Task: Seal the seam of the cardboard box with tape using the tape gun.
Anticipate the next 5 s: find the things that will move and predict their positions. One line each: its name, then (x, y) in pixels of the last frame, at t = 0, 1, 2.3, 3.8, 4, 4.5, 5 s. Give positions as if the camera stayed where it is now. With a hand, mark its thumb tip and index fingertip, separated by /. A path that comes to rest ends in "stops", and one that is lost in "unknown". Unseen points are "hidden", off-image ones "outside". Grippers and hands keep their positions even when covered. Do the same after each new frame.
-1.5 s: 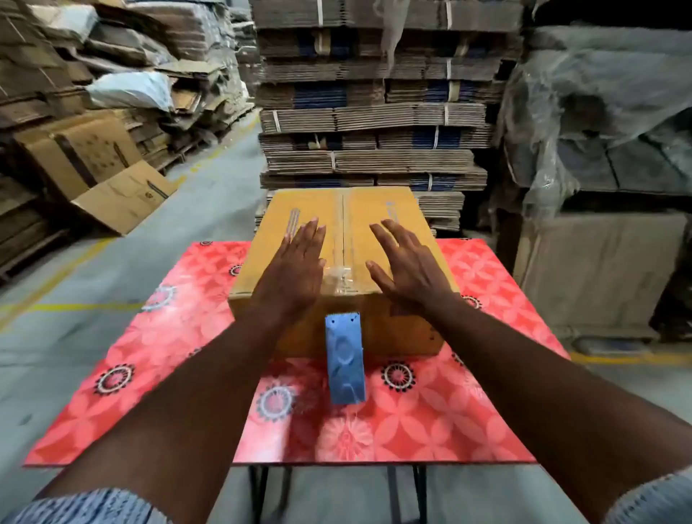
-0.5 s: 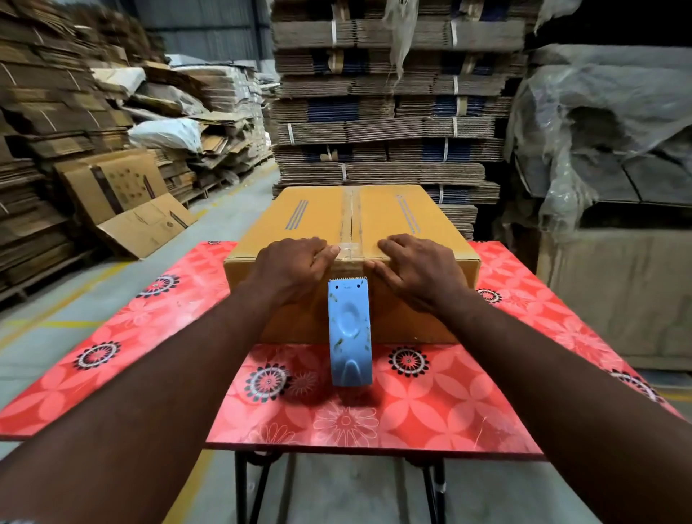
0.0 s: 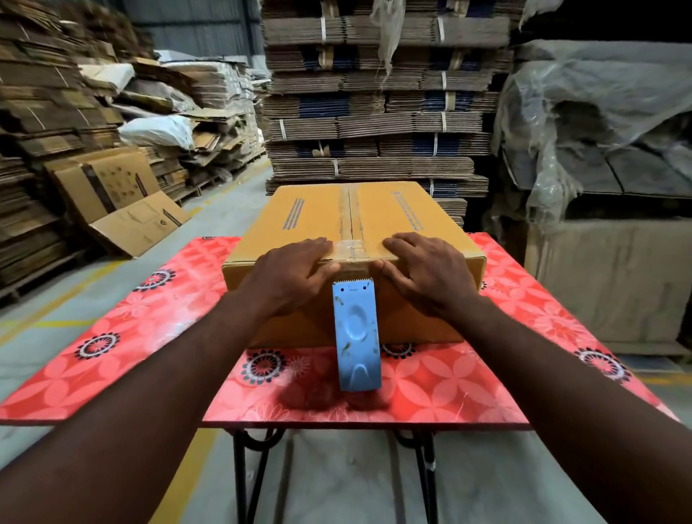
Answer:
blue tape gun with tape roll: (357, 335) (357, 333) (357, 352) (371, 362) (429, 362) (500, 331) (523, 357)
left hand: (335, 263)/(331, 243) (331, 275)/(331, 238) (341, 281)/(331, 242) (335, 271)/(329, 240) stops
right hand: (378, 259)/(387, 245) (328, 325)/(370, 318) (318, 337)/(346, 351) (335, 334)/(360, 345) (395, 336)/(419, 347) (472, 341)/(519, 314) (516, 383)/(520, 324)

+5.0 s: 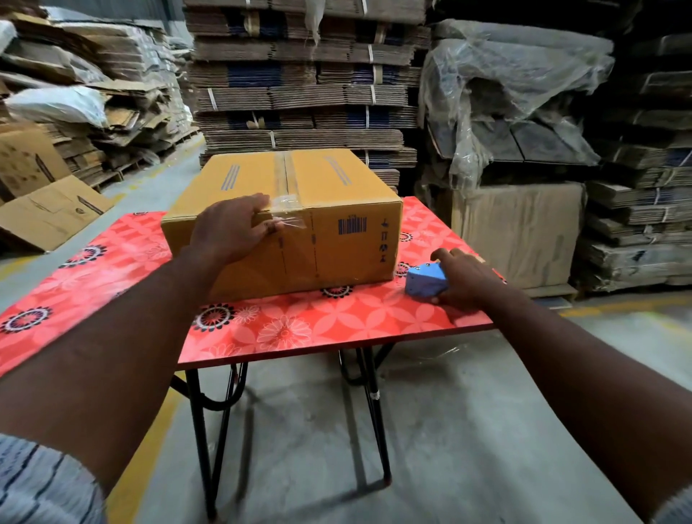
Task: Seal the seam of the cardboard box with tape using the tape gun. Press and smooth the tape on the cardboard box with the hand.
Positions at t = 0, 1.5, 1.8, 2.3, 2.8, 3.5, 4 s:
left hand: (276, 221)/(268, 198) (272, 221)/(265, 190) (275, 223)/(264, 191) (276, 224)/(265, 196) (270, 241)/(265, 196) (282, 217)/(264, 198) (282, 224)/(264, 197)
right hand: (432, 304)/(435, 259) (294, 217)/(293, 197) (298, 233)/(294, 197) (293, 221)/(291, 198) (295, 235)/(292, 197) (291, 209)/(292, 199) (283, 216)/(291, 202)

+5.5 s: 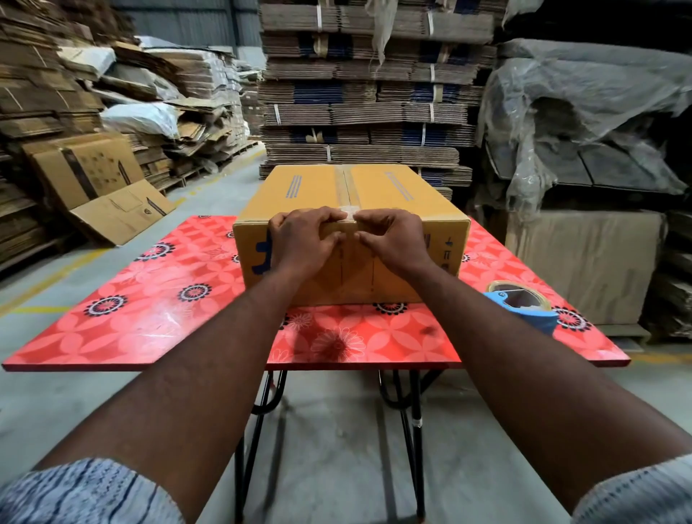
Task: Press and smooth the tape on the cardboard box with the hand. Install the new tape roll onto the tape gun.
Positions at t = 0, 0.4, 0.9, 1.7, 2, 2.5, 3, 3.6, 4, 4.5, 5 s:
blue tape gun with tape roll: (523, 308) (523, 308) (523, 308) (523, 308) (523, 308) (523, 308) (523, 308) (523, 308) (523, 308) (525, 320) (498, 312)
left hand: (343, 230)/(342, 212) (345, 230)/(347, 195) (340, 245)/(335, 205) (341, 261)/(343, 213) (344, 286)/(345, 237) (350, 270)/(351, 225) (355, 279)/(352, 237) (374, 306)/(381, 286) (412, 326)/(413, 312) (465, 315)/(455, 300) (437, 291)/(436, 304)
right hand: (357, 236)/(362, 217) (359, 227)/(359, 202) (352, 222)/(369, 225) (364, 263)/(361, 217) (349, 289)/(356, 239) (356, 266)/(357, 230) (359, 276)/(359, 240) (395, 303)/(389, 290) (482, 301)/(474, 292) (505, 332)/(508, 300) (492, 330)/(486, 302)

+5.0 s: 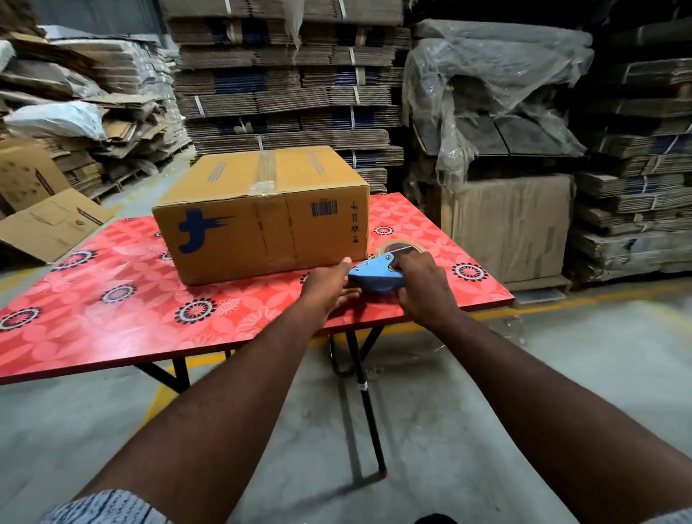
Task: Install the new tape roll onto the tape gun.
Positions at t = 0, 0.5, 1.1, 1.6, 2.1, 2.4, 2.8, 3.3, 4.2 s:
blue tape gun with tape roll: (387, 269) (353, 270) (337, 273) (333, 274) stops
left hand: (349, 260)/(352, 273) (321, 279)/(324, 286) (303, 294)/(306, 296) (298, 301)/(301, 291) (305, 287)/(302, 298) (294, 280)/(298, 294) (298, 284)/(300, 289) (299, 272)/(302, 285) (302, 287)/(297, 282)
right hand: (401, 289)/(394, 265) (380, 292)/(363, 278) (332, 277)/(346, 286) (325, 277)/(342, 272) (323, 277)/(343, 270) (323, 275)/(343, 269) (324, 274)/(346, 266) (322, 276)/(344, 266) (329, 275)/(359, 258)

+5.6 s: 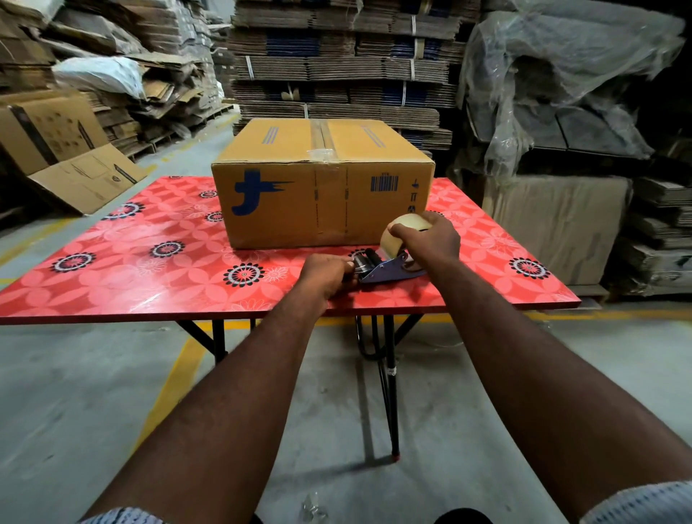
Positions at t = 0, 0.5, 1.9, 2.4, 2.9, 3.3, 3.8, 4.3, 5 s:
blue tape gun with tape roll: (394, 256) (382, 258) (392, 255) (381, 259) (388, 256) (391, 254) (386, 256) (390, 249) (362, 252)
left hand: (348, 270)/(355, 265) (344, 272)/(356, 256) (344, 277)/(332, 258) (343, 272)/(349, 272) (346, 271)/(350, 275) (343, 271)/(346, 275) (343, 271)/(348, 274) (343, 275)/(353, 262) (339, 284)/(343, 265)
right hand: (387, 222)/(416, 212) (371, 244)/(395, 216) (381, 231)/(411, 207) (373, 250)/(390, 218) (390, 241)/(401, 211) (391, 232)/(404, 205) (384, 247)/(398, 211) (393, 260)/(394, 248) (372, 259)/(367, 250)

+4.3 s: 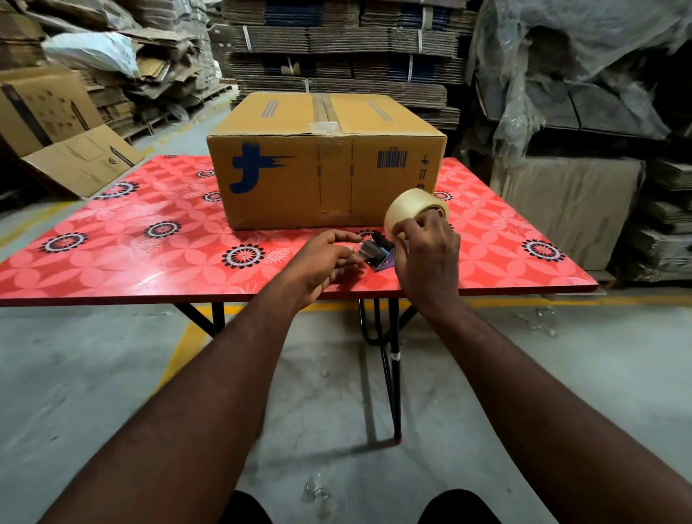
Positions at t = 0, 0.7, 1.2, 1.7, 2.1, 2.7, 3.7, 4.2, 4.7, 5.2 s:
blue tape gun with tape roll: (398, 229) (368, 232) (350, 229) stops
left hand: (348, 256)/(358, 243) (343, 266)/(348, 245) (354, 269)/(356, 251) (355, 270)/(354, 260) (359, 273)/(354, 261) (351, 285)/(353, 275) (351, 278)/(355, 274) (355, 278)/(352, 272) (353, 273)/(355, 270) (350, 266)/(342, 240)
right hand: (401, 241)/(402, 228) (378, 240)/(374, 229) (368, 235)/(361, 229) (375, 283)/(367, 266) (375, 278)/(371, 272) (365, 283)/(366, 276) (369, 278)/(374, 267) (365, 279)/(373, 273) (369, 273)/(370, 267) (368, 270)/(369, 273)

